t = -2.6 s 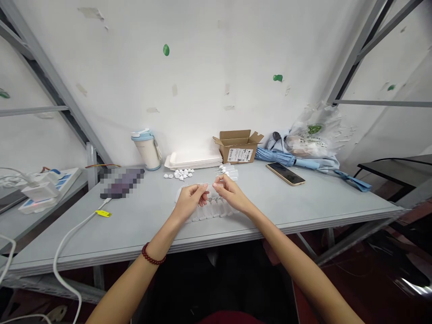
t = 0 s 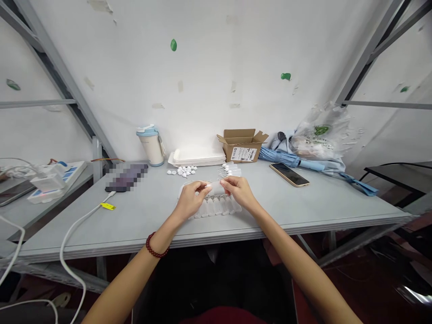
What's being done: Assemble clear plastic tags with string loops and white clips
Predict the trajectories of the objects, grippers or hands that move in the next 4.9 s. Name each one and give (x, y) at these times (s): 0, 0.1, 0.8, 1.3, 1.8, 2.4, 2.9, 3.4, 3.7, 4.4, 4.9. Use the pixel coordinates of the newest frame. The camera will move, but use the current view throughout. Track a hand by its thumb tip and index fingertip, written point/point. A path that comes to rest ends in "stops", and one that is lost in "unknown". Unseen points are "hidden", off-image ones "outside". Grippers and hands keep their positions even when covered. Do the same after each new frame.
small clear plastic bottle: (218, 188) (217, 187) (234, 179) stops
small white cap: (210, 187) (209, 186) (227, 179) (229, 176) (227, 178) (227, 178) (227, 178) (227, 178) (227, 178) hidden hidden
small white cap: hidden hidden hidden hidden (170, 172) (169, 175) (171, 179) (198, 179) (203, 181) (206, 183) (207, 185)
left hand: (212, 188)/(210, 189) (211, 187)/(210, 188) (179, 178)/(180, 175) (175, 180)/(177, 178) (170, 174)/(173, 167) (169, 177)/(173, 176) (174, 179)/(171, 178) (198, 180)/(195, 179) (203, 181)/(199, 180) (209, 183)/(203, 179) (211, 187)/(205, 182)
right hand: (220, 181)/(223, 190) (220, 180)/(221, 188) (239, 182)/(236, 179) (234, 179)/(232, 174) (209, 185)/(206, 190) (211, 187)/(208, 190) (212, 187)/(208, 188) (211, 193)/(206, 195) (212, 195)/(206, 198) (220, 180)/(217, 184) (220, 179)/(218, 183)

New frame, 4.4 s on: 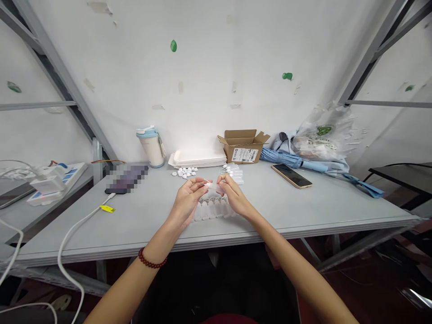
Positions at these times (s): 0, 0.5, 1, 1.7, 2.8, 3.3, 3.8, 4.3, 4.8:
small white cap: (207, 185) (208, 187) (209, 191) (209, 191) (208, 190) (212, 197) (208, 188) stops
left hand: (211, 185)/(204, 182) (213, 190)/(206, 184) (213, 191)/(211, 194) (215, 190)/(211, 198) (211, 188)/(208, 197) (212, 198)/(207, 211) (213, 185)/(206, 199) (209, 183)/(209, 192) (212, 191)/(211, 196)
right hand: (222, 182)/(219, 186) (221, 181)/(219, 185) (219, 182)/(217, 185) (217, 182)/(218, 185) (215, 180)/(215, 185) (215, 182)/(215, 184) (213, 185)/(215, 188) (215, 186)/(211, 183) (215, 184)/(221, 194)

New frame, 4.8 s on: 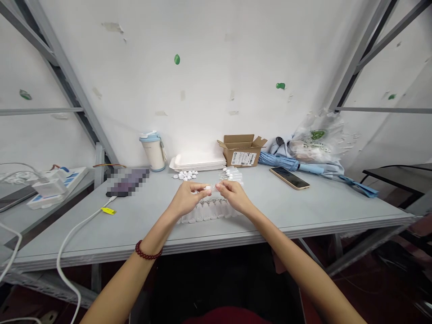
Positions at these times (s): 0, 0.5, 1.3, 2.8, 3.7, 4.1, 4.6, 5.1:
small clear plastic bottle: (215, 189) (215, 189) (215, 190) (237, 187) (236, 185) (237, 181) hidden hidden
small white cap: (209, 188) (209, 189) (208, 189) (231, 187) (231, 184) (230, 181) hidden hidden
small white cap: hidden hidden hidden hidden (177, 177) (182, 179) (183, 179) (198, 183)
left hand: (213, 190)/(212, 195) (212, 183)/(204, 198) (212, 188)/(208, 194) (199, 180)/(200, 180) (179, 178)/(186, 176) (181, 182)/(187, 182) (186, 180)/(185, 179) (202, 183)/(201, 184)
right hand: (215, 184)/(221, 194) (217, 181)/(223, 193) (215, 182)/(218, 197) (239, 183)/(242, 183) (239, 187)/(238, 185) (230, 198)/(231, 200) (235, 203)/(248, 208) (237, 192)/(247, 200)

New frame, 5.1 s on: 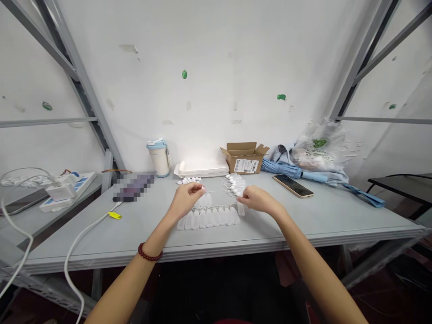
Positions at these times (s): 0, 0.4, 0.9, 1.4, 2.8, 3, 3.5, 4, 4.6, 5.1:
small clear plastic bottle: (241, 208) (241, 200) (219, 195) (220, 192) (221, 195) (221, 196) (222, 196) stops
small white cap: (203, 189) (209, 194) (212, 192) (212, 190) (215, 194) (215, 196) (216, 194) (215, 197) stops
left hand: (206, 190)/(205, 190) (213, 195)/(210, 195) (213, 191)/(211, 187) (215, 191)/(213, 185) (217, 190)/(217, 197) (217, 190)/(217, 202) (221, 195)/(221, 197) (218, 190)/(216, 204) (223, 197)/(220, 198) (223, 197)/(220, 202)
right hand: (240, 199)/(250, 207) (245, 206)/(250, 212) (217, 199)/(218, 201) (222, 190)/(220, 195) (223, 185)/(225, 189) (223, 186)/(224, 191) (224, 185)/(225, 191) (223, 187)/(224, 193) (225, 185)/(226, 191) (226, 184)/(226, 190)

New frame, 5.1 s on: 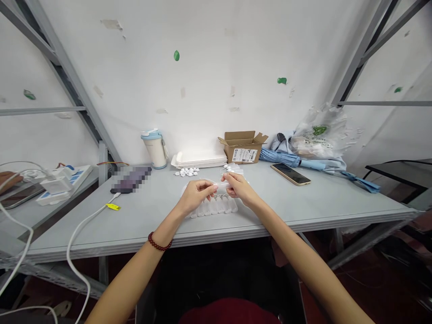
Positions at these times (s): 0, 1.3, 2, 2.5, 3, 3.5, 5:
small clear plastic bottle: (222, 186) (222, 186) (220, 185) (221, 183) (241, 184) (243, 186) hidden
small white cap: (215, 186) (215, 185) (213, 185) (214, 183) (236, 185) (236, 188) hidden
left hand: (220, 187)/(218, 191) (219, 185)/(218, 189) (216, 180)/(213, 193) (215, 183)/(213, 186) (204, 174)/(203, 178) (177, 170)/(177, 173) (176, 181)/(181, 180)
right hand: (223, 173)/(224, 180) (221, 173)/(223, 182) (218, 178)/(220, 187) (220, 178)/(219, 182) (245, 187)/(243, 185) (241, 187)/(240, 185) (237, 206)/(248, 208)

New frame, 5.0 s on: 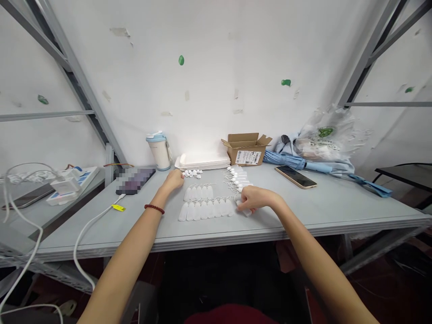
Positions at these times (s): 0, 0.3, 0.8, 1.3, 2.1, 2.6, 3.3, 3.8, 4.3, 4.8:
small clear plastic bottle: (239, 206) (232, 188) (222, 186) stops
small white cap: (183, 175) (184, 175) (210, 178) (214, 180) (215, 180) (215, 180) (217, 179) (215, 183) stops
left hand: (180, 183)/(184, 182) (185, 181)/(186, 179) (212, 177)/(208, 176) (217, 180)/(215, 178) (216, 181)/(216, 173) (216, 181)/(213, 176) (210, 175)/(208, 171) (218, 183)/(218, 186) (216, 178)/(215, 187) (218, 179)/(215, 193)
right hand: (241, 209)/(252, 211) (231, 193)/(239, 196) (218, 191)/(222, 191) (216, 190)/(221, 188) (217, 188)/(221, 193) (217, 188)/(220, 193) (219, 186)/(218, 191) (220, 186)/(222, 197) (221, 181)/(221, 190) (221, 183)/(219, 181)

